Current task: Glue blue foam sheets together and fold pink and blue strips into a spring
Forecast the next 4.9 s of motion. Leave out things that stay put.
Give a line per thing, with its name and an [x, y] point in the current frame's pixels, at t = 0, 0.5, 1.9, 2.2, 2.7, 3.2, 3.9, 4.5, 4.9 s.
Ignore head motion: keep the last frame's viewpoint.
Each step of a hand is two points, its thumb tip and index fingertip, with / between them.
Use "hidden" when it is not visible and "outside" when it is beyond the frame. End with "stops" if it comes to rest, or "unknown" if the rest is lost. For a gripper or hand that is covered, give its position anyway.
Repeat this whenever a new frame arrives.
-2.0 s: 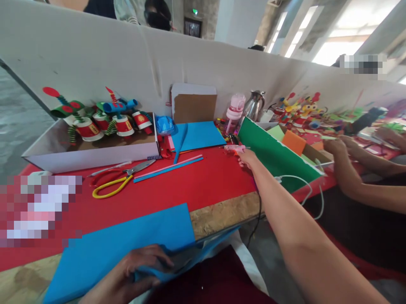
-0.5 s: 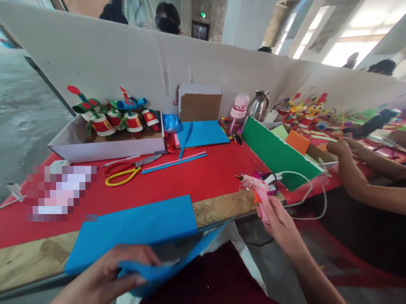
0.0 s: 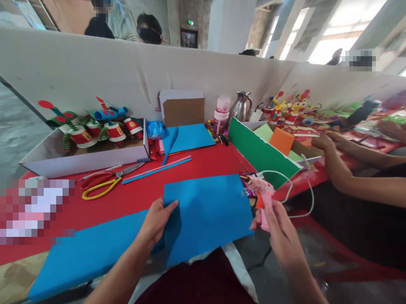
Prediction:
pink hot glue gun: [263, 191] [233, 181] [227, 185] [226, 189] [223, 178] [223, 179] [261, 169] [217, 178] [217, 176]
blue foam sheet: [208, 216] [202, 222] [200, 223] [200, 223] [200, 220] [200, 212] [206, 224] [201, 218] [198, 211]
left hand: [181, 197]/[180, 196] [173, 204]/[167, 214] [173, 203]/[166, 209] [167, 202]/[161, 206] [196, 208]/[196, 191] [182, 228]/[167, 198] [232, 206]/[231, 184] [199, 243]/[205, 208] [173, 242]/[174, 211]
right hand: [266, 204]/[261, 212] [235, 190]/[231, 194] [229, 191]/[227, 196] [230, 198]/[227, 202] [227, 188]/[225, 192] [226, 186]/[226, 191] [265, 182]/[260, 186] [223, 185]/[223, 190] [221, 182]/[221, 186]

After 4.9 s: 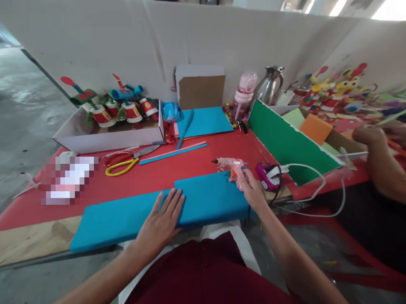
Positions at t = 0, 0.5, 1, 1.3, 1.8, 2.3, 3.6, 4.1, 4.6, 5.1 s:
pink hot glue gun: [235, 166] [220, 170] [210, 201] [209, 211] [208, 208] [179, 210] [160, 216] [192, 191] [193, 189] [227, 171]
blue foam sheet: [211, 199] [214, 205] [214, 205] [221, 195] [222, 193] [224, 211] [213, 195] [220, 187] [224, 184] [210, 190]
left hand: [186, 224]/[188, 196] [202, 191]/[211, 184] [216, 209]/[218, 214] [216, 223]/[220, 225] [211, 222]/[212, 216] [182, 228]/[185, 224] [159, 230]/[166, 225] [195, 198]/[197, 195] [198, 197]/[200, 193] [202, 202]/[209, 198]
right hand: [240, 173]/[238, 177] [226, 184]/[223, 185] [231, 225]/[222, 219] [228, 220]/[229, 221] [224, 218]/[223, 220] [225, 254]/[223, 250] [219, 206]/[224, 211] [212, 182]/[212, 175] [200, 189]/[196, 185] [231, 176]/[227, 173]

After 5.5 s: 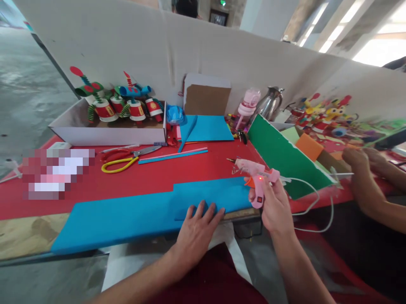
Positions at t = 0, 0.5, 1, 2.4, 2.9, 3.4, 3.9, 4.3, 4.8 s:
pink hot glue gun: [257, 173] [209, 190] [200, 187] [205, 188] [208, 189] [211, 189] [221, 189] [225, 191] [235, 189]
left hand: [213, 225]/[224, 210] [204, 227]/[203, 208] [202, 227]/[202, 210] [197, 226]/[201, 210] [196, 227]/[201, 211] [196, 227]/[201, 211] [194, 225]/[200, 211] [202, 219]/[203, 214] [210, 222]/[209, 206]
right hand: [261, 178]/[257, 179] [211, 192]/[211, 190] [199, 192]/[199, 187] [205, 193]/[206, 185] [209, 193]/[210, 185] [214, 193]/[213, 184] [224, 194]/[224, 185] [228, 195]/[227, 188] [236, 194]/[234, 188]

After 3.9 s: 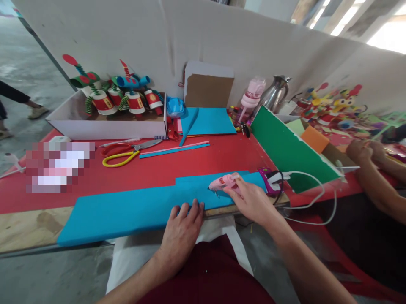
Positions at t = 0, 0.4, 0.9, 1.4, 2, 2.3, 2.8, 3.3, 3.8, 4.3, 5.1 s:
pink hot glue gun: [224, 182] [228, 185] [239, 182] [243, 184] [255, 184] [257, 185] [263, 185] [272, 185] [274, 186] [274, 183] [271, 178]
left hand: [197, 218]/[203, 204] [204, 213]/[205, 208] [213, 216]/[212, 199] [211, 214]/[212, 199] [219, 210]/[214, 209] [218, 211]/[214, 209] [218, 211]/[214, 209] [217, 210]/[212, 209] stops
right hand: [227, 187]/[227, 178] [231, 188]/[230, 182] [239, 188]/[238, 181] [244, 188]/[242, 184] [255, 188]/[254, 180] [257, 189]/[257, 180] [262, 189]/[264, 181] [269, 190]/[273, 182] [274, 191]/[277, 184] [273, 189]/[277, 183] [272, 180]/[274, 185]

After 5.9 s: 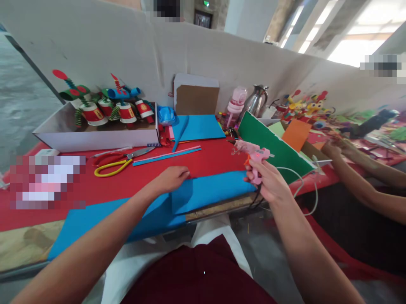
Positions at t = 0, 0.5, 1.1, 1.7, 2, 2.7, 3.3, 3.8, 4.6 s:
pink hot glue gun: [254, 155] [343, 191] [266, 176] [220, 157] stops
blue foam sheet: [213, 190] [218, 200] [209, 193] stops
left hand: [190, 172]/[188, 178] [211, 207]/[218, 209] [203, 223]/[220, 225] [204, 227]/[217, 225] [209, 243]/[215, 238] [201, 232]/[207, 219] [187, 215]/[195, 215] [181, 216]/[185, 213] [216, 216]/[224, 196]
right hand: [248, 160]/[251, 163] [332, 206]/[330, 212] [265, 187]/[263, 189] [221, 158]/[226, 161] [218, 198]/[206, 192] [223, 214]/[228, 194] [243, 198]/[233, 194] [257, 196]/[247, 190] [224, 210]/[218, 189]

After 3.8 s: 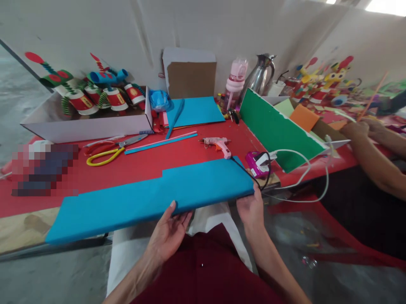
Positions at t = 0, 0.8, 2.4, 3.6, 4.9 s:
left hand: [175, 203]/[179, 200] [211, 203]/[220, 182] [172, 210]/[178, 191] [159, 140]/[167, 136] [156, 148]/[161, 150]
right hand: [257, 182]/[247, 175] [221, 196]/[214, 175] unknown

